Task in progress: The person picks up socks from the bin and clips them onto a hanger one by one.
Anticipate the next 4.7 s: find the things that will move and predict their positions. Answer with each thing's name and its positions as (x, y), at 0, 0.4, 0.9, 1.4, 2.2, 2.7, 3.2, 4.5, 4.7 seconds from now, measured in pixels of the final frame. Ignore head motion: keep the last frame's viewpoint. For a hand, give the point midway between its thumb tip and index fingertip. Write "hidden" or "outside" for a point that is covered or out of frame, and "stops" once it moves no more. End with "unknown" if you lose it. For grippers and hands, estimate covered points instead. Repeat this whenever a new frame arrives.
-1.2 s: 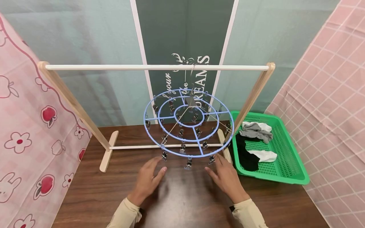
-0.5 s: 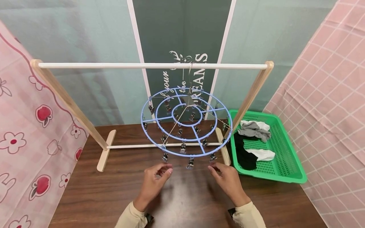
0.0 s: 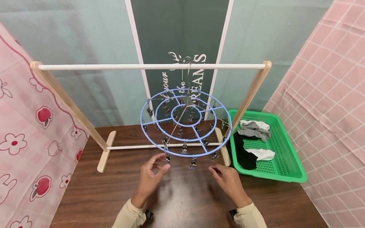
left hand: (170, 162) (174, 161) (179, 162) stops
right hand: (214, 171) (214, 171) (219, 168) (232, 157) (250, 127) (252, 122) (251, 122) (248, 134) (247, 135)

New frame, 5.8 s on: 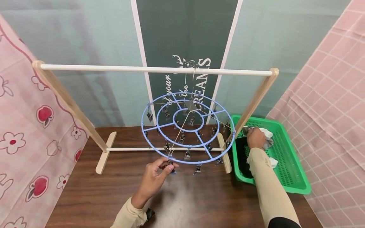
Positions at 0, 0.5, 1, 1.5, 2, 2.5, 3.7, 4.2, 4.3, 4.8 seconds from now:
gray sock: (253, 133) (253, 130) (255, 131) (256, 126) (258, 126) (260, 132) (256, 150) (248, 162) (247, 164) (239, 172)
right hand: (257, 131) (264, 126) (272, 122) (277, 115) (278, 114) (282, 119) (275, 137) (263, 152) (262, 154) (252, 165)

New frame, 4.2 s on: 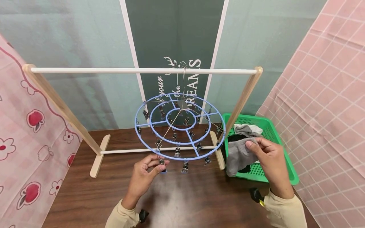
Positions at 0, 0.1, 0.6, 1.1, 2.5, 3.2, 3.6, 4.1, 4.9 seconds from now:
gray sock: (239, 155) (238, 157) (231, 165) (221, 174) (196, 181) (194, 181) (191, 181) (186, 181) (184, 180)
right hand: (252, 145) (251, 147) (242, 157) (231, 167) (203, 177) (199, 176) (195, 177) (190, 176) (187, 175)

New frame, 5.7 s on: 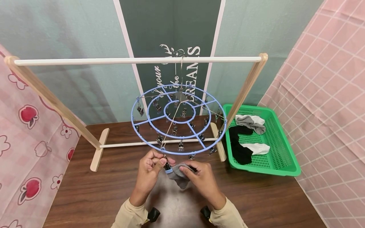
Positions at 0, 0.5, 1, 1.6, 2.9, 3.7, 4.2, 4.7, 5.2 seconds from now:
gray sock: (179, 175) (175, 177) (172, 178) (170, 178) (169, 176) (167, 174) (165, 175) (165, 175) (164, 173)
left hand: (167, 160) (167, 160) (168, 161) (167, 161) (169, 161) (166, 161) (160, 165) (157, 168) (156, 168)
right hand: (182, 169) (179, 170) (176, 171) (179, 171) (212, 160) (239, 136) (252, 123) (256, 116) (255, 112)

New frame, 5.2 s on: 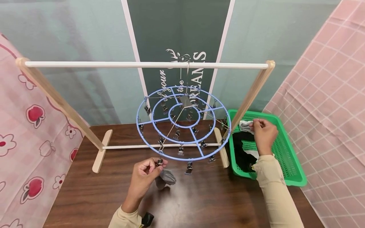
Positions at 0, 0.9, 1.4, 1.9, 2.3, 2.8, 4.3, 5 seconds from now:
gray sock: (166, 178) (166, 174) (167, 173) (167, 173) (167, 172) (166, 172) (168, 172) (161, 156)
gray sock: (248, 127) (248, 127) (248, 127) (248, 127) (248, 127) (260, 124) (256, 122) (254, 120)
left hand: (159, 172) (158, 172) (158, 172) (157, 172) (157, 171) (164, 169) (166, 163) (168, 166)
right hand: (260, 119) (256, 123) (253, 126) (253, 127) (249, 127) (247, 129) (257, 123) (254, 123)

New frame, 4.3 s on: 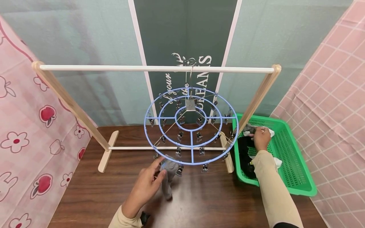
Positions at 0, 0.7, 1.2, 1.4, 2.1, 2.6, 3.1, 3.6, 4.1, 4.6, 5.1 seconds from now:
gray sock: (169, 176) (163, 160) (166, 156) (162, 158) (150, 161) stops
gray sock: (252, 132) (250, 131) (249, 130) (248, 130) (247, 130) (246, 134) (234, 141) hidden (201, 182) (197, 187) (190, 187)
left hand: (169, 166) (170, 170) (173, 168) (175, 168) (179, 169) stops
right hand: (264, 128) (260, 128) (258, 129) (258, 128) (259, 128) (261, 127) (260, 129) (256, 147) (232, 168) (214, 176) (202, 178)

